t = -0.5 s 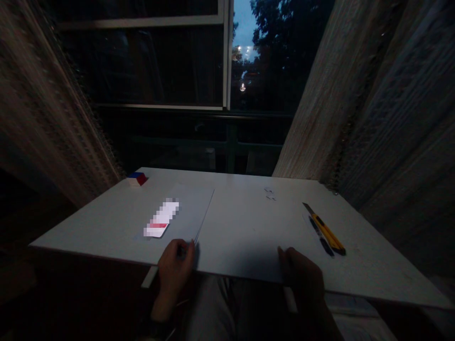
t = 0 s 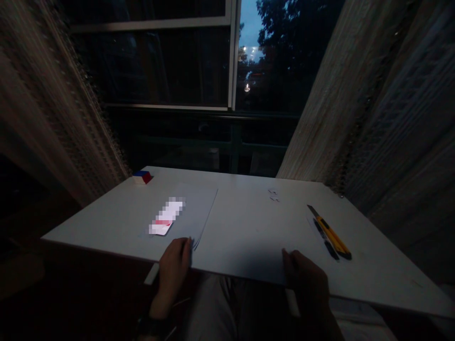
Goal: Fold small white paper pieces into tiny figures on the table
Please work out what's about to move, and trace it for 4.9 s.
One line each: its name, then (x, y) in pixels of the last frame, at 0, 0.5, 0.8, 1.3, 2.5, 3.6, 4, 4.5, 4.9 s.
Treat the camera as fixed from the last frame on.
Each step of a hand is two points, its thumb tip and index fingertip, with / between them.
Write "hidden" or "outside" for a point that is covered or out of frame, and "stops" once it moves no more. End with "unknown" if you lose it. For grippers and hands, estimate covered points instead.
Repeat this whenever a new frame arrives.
left hand: (191, 243)/(190, 243) (197, 247)/(193, 247) (197, 246)/(193, 246) (198, 247)/(193, 246) (159, 236)/(153, 239) (175, 243)/(171, 256) (175, 243)/(171, 255) (180, 240)/(172, 254) (186, 241)/(174, 254)

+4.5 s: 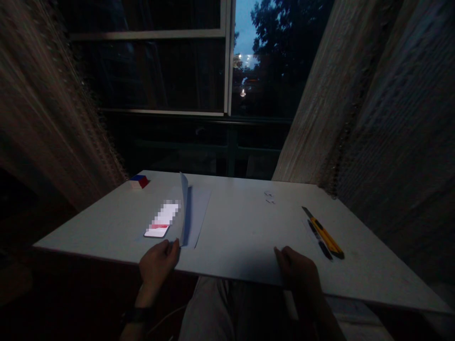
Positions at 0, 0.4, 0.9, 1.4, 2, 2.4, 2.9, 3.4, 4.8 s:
left hand: (178, 244)/(169, 258) (183, 245)/(171, 258) (185, 244)/(172, 258) (186, 245)/(170, 253) (186, 243)/(172, 253) (190, 246)/(177, 258) (186, 246)/(181, 259) (186, 248)/(182, 258) (190, 247)/(182, 259)

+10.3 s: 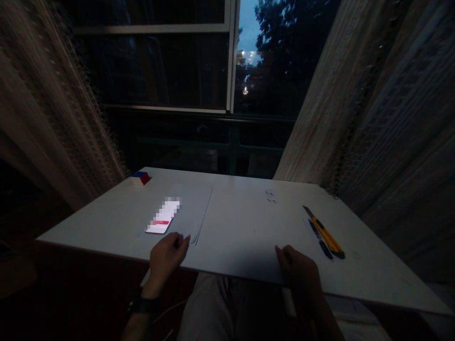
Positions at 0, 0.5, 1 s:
left hand: (187, 238)/(179, 247) (173, 230)/(164, 231) (169, 230)/(156, 222)

